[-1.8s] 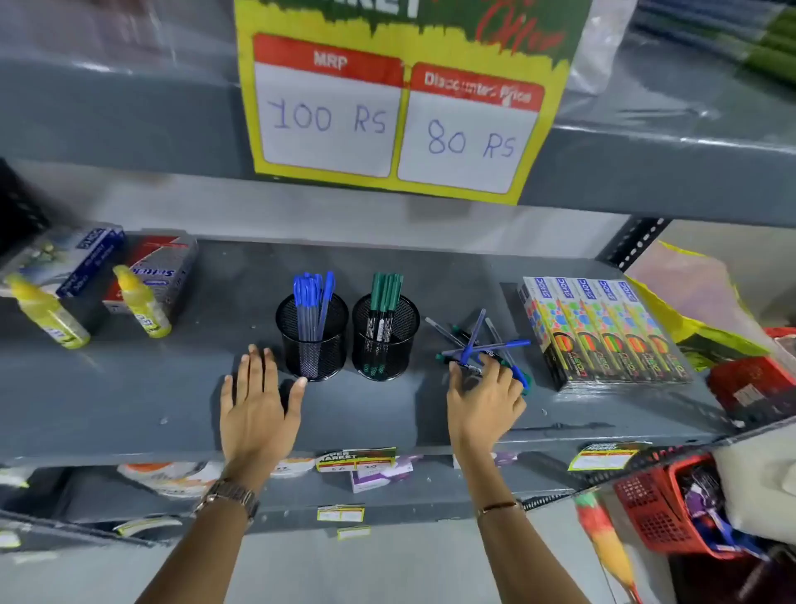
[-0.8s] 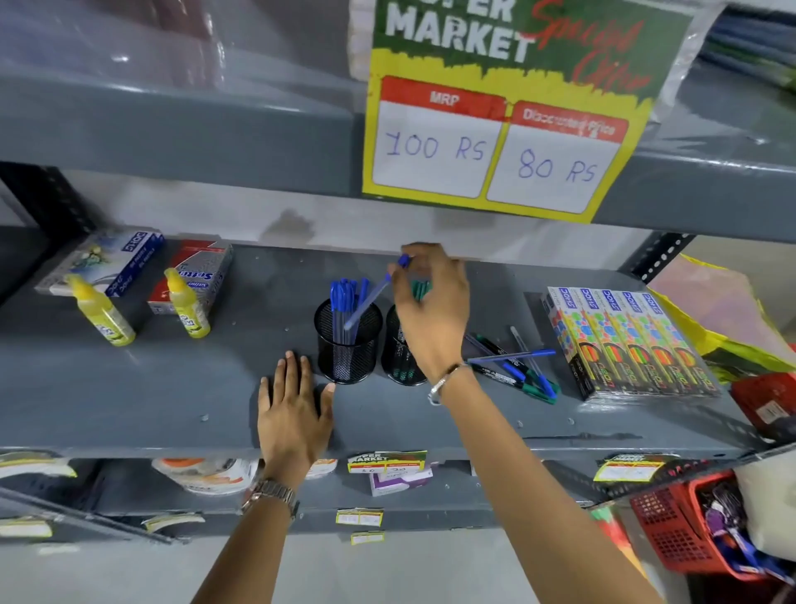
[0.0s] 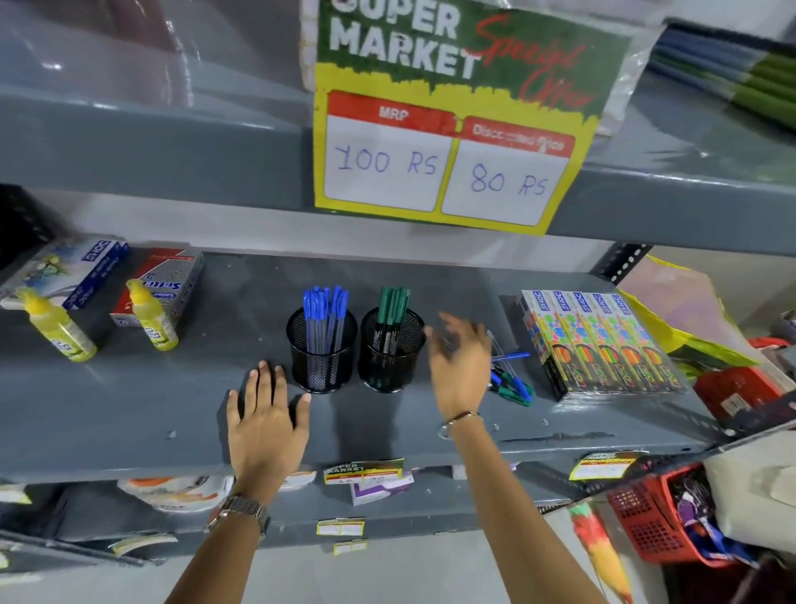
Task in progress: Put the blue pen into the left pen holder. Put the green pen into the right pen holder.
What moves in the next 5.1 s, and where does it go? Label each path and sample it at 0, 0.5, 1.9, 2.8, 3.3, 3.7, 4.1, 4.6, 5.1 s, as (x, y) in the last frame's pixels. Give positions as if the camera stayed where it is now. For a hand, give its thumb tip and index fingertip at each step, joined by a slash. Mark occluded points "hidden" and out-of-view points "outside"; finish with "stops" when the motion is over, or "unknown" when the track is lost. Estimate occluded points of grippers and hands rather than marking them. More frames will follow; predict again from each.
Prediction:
blue ballpoint pen: (498, 357) (488, 360) (330, 324) hidden hidden hidden hidden hidden hidden
blue ballpoint pen: (507, 365) (507, 365) (507, 365) (507, 365) (480, 311) (334, 316) (340, 331) hidden hidden
right hand: (427, 326)/(436, 312) (527, 344)/(546, 358) (328, 290)/(339, 288) (515, 389)/(521, 383) (501, 283)/(518, 278) (326, 273)/(339, 270) (326, 299)/(335, 292) (469, 347)/(482, 344) (482, 371)/(483, 371)

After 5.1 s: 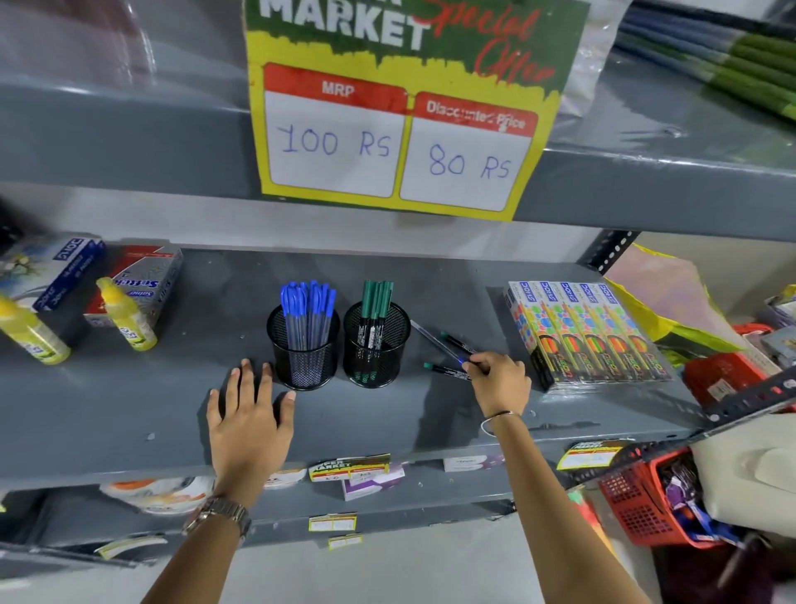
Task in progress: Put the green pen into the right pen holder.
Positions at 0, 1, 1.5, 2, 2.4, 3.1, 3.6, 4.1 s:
blue ballpoint pen: (443, 347) (303, 319) (310, 326) hidden hidden hidden hidden hidden
green-capped black pen: (458, 374) (458, 374) (458, 374) (458, 374) (454, 391) (380, 276) (367, 326) hidden
right hand: (468, 363)/(469, 363) (301, 278)/(306, 271) (301, 285)/(307, 278) (506, 354)/(523, 364) (494, 386)/(519, 389) (414, 237)/(424, 222) (392, 299)/(396, 291) (491, 358)/(511, 357)

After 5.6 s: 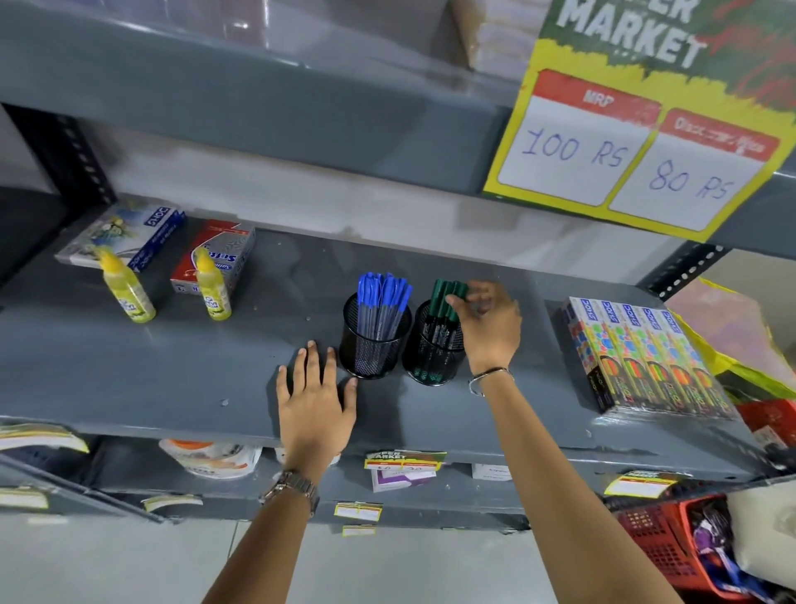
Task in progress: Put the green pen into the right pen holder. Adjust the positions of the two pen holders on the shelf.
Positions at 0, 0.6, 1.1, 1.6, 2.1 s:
black mesh holder of blue pens: (374, 338) (374, 338) (375, 337) (380, 364) (380, 380)
black mesh holder of green pens: (437, 344) (437, 344) (441, 344) (445, 367) (448, 381)
left hand: (349, 379)/(325, 360) (372, 368)/(329, 324) (401, 345)/(358, 293) (408, 376)/(366, 318) (411, 397)/(366, 331)
right hand: (451, 291)/(466, 287) (439, 336)/(483, 312) (420, 347)/(457, 321) (425, 375)/(465, 348) (427, 395)/(467, 360)

